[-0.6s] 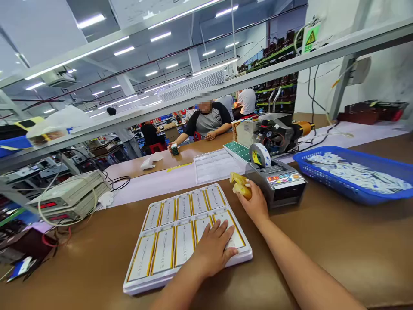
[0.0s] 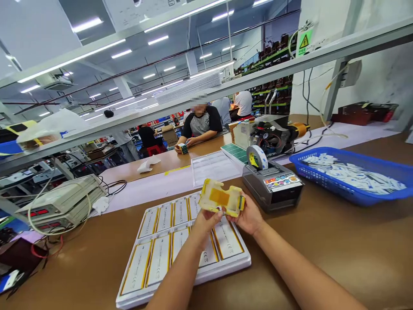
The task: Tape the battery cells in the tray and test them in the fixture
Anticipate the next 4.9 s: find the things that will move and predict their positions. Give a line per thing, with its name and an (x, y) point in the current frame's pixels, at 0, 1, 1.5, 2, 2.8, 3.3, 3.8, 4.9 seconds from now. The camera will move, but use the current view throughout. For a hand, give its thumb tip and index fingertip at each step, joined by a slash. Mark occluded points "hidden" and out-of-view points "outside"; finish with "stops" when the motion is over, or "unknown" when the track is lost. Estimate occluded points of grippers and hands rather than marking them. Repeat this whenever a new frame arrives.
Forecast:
yellow plastic fixture: (221, 198) (93, 267) (93, 265) stops
strip of black adhesive tape: hidden hidden hidden (288, 197) hidden hidden hidden (225, 233)
left hand: (222, 212)/(219, 201) (116, 250)/(118, 240) unknown
right hand: (240, 191)/(226, 193) (241, 203)/(236, 200) (301, 189)/(289, 175) (298, 191)/(294, 189) (217, 222)/(219, 221) (313, 197)/(305, 179) (305, 193)/(295, 175) (230, 200)/(231, 190)

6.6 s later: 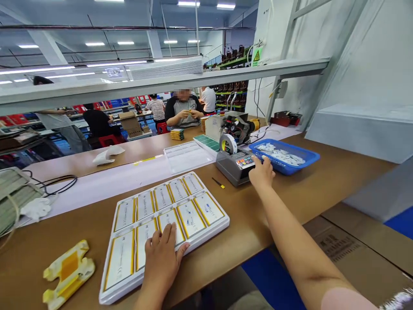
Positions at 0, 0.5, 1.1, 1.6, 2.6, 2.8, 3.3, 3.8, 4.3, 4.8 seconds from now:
strip of black adhesive tape: hidden hidden hidden hidden hidden hidden (253, 174) (199, 191) (114, 272) hidden
left hand: (183, 242)/(175, 226) (185, 245)/(175, 227) (178, 255)/(175, 234) (167, 278)/(166, 257) (157, 253)/(152, 234) (156, 257)/(150, 239) (154, 264)/(147, 247) (153, 274)/(147, 256) (127, 300)/(125, 279) (132, 265)/(130, 252)
right hand: (254, 166)/(250, 157) (261, 169)/(252, 159) (263, 167)/(254, 159) unknown

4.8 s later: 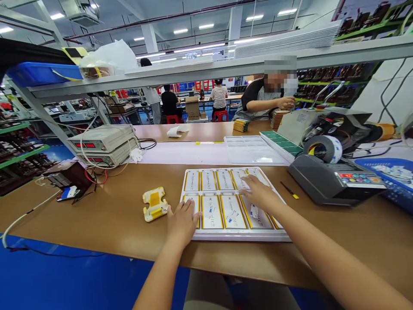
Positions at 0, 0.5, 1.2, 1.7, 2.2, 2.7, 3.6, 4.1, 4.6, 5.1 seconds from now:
black pick tool with yellow tip: (289, 189) (286, 183) (287, 193) (287, 186) (284, 185) (285, 185) (265, 189) (267, 193) (260, 194) (250, 201)
left hand: (200, 213)/(196, 203) (193, 195)/(186, 185) (200, 202)/(190, 185) (199, 187)/(191, 178) (199, 179)/(193, 172) stops
right hand: (244, 189)/(243, 179) (290, 187)/(289, 182) (288, 190)/(286, 196) (281, 192)/(284, 191) (280, 195)/(283, 193) (281, 196)/(283, 194) (262, 201)/(265, 198) (263, 203)/(268, 200) (255, 206)/(259, 204) (244, 210)/(250, 208)

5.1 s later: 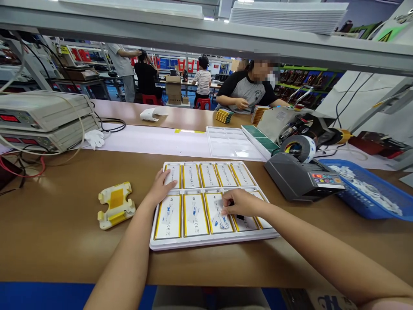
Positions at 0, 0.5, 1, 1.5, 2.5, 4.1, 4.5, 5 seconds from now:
yellow plastic fixture: (117, 204) (117, 204) (117, 204) (117, 204) (117, 204) (112, 174) (163, 164) (171, 176)
black pick tool with yellow tip: (229, 203) (203, 196) (192, 202) (178, 199) hidden (270, 188) hidden hidden
silver battery cell with yellow edges: (263, 217) (263, 217) (263, 217) (263, 217) (263, 217) (263, 217) (263, 217) (263, 205)
left hand: (176, 180)/(170, 171) (174, 181)/(169, 172) (174, 183)/(169, 173) (173, 184)/(169, 174) (172, 171)/(167, 164) (119, 173)/(122, 170) (159, 164)/(157, 152) (156, 162)/(177, 163)
right hand: (223, 214)/(229, 211) (198, 207)/(204, 203) (181, 220)/(189, 213) (170, 215)/(177, 208) outside (280, 188)/(277, 192) (270, 192)/(269, 193) (258, 195)/(261, 203)

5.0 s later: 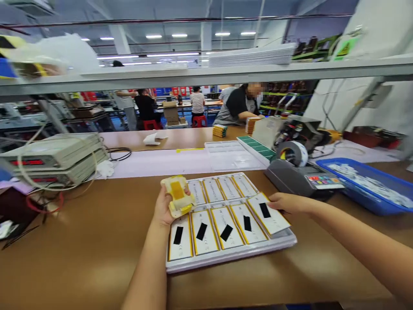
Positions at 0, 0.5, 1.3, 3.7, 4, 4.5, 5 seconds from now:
yellow plastic fixture: (179, 195) (177, 207) (177, 208) (142, 207) (188, 204) (179, 208) (174, 208)
black pick tool with yellow tip: hidden hidden hidden hidden hidden (238, 179) (217, 181)
silver battery cell with yellow edges: (268, 214) (179, 195) (176, 195) (137, 225) stops
silver battery cell with yellow edges: (244, 187) (244, 187) (245, 185) (138, 221) stops
silver battery cell with yellow edges: (248, 223) (248, 223) (248, 223) (252, 208) (203, 190) (177, 193) (172, 195)
strip of black adhesive tape: (265, 210) (177, 192) (175, 193) hidden hidden hidden hidden
strip of black adhesive tape: (247, 223) (247, 223) (247, 223) (249, 209) (201, 191) (177, 194) (172, 195)
left hand: (164, 184)/(183, 183) (166, 185)/(181, 183) (157, 185)/(180, 182) (149, 198)/(147, 194) (181, 186)/(195, 185) (160, 184)/(181, 179) (156, 186)/(176, 183)
right hand: (262, 204)/(266, 211) (183, 181)/(188, 183) (244, 176)/(248, 183) (245, 199)/(252, 204) (204, 184)/(203, 190) (237, 175)/(238, 176) (229, 177)/(232, 183)

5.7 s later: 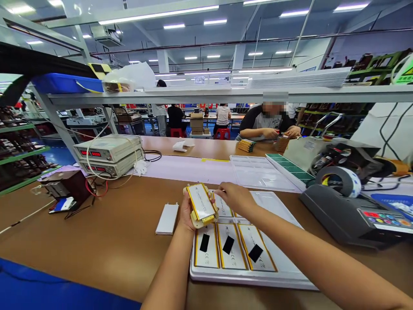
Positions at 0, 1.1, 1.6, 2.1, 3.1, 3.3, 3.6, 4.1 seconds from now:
yellow plastic fixture: (203, 217) (172, 212) (181, 195) (202, 216) (198, 215) (196, 213) (198, 217) (187, 214)
black pick tool with yellow tip: (214, 191) hidden hidden hidden hidden hidden (215, 188) (251, 236)
silver battery cell with yellow edges: (201, 201) hidden (166, 218) stops
silver battery cell with yellow edges: (256, 248) (256, 243) (257, 223) (202, 201) (197, 200) (193, 202) hidden hidden
silver battery cell with yellow edges: (223, 207) (223, 207) (223, 207) (228, 202) (236, 194) (206, 195) (198, 200) (186, 200)
strip of black adhesive tape: (256, 253) (254, 248) (255, 229) (202, 205) (198, 204) (197, 207) hidden hidden
left hand: (187, 191)/(205, 190) (182, 217)/(171, 199) (186, 194)/(183, 192) (191, 189)/(207, 188) (183, 189)/(200, 189) (185, 190)/(204, 187) (180, 191)/(201, 188) (187, 198)/(191, 188)
right hand: (217, 193)/(219, 196) (257, 235)/(258, 239) (259, 217)/(267, 221) (211, 188)/(213, 194) (234, 190)/(234, 194) (207, 191)/(205, 192) (218, 189)/(222, 194) (253, 235)/(249, 234)

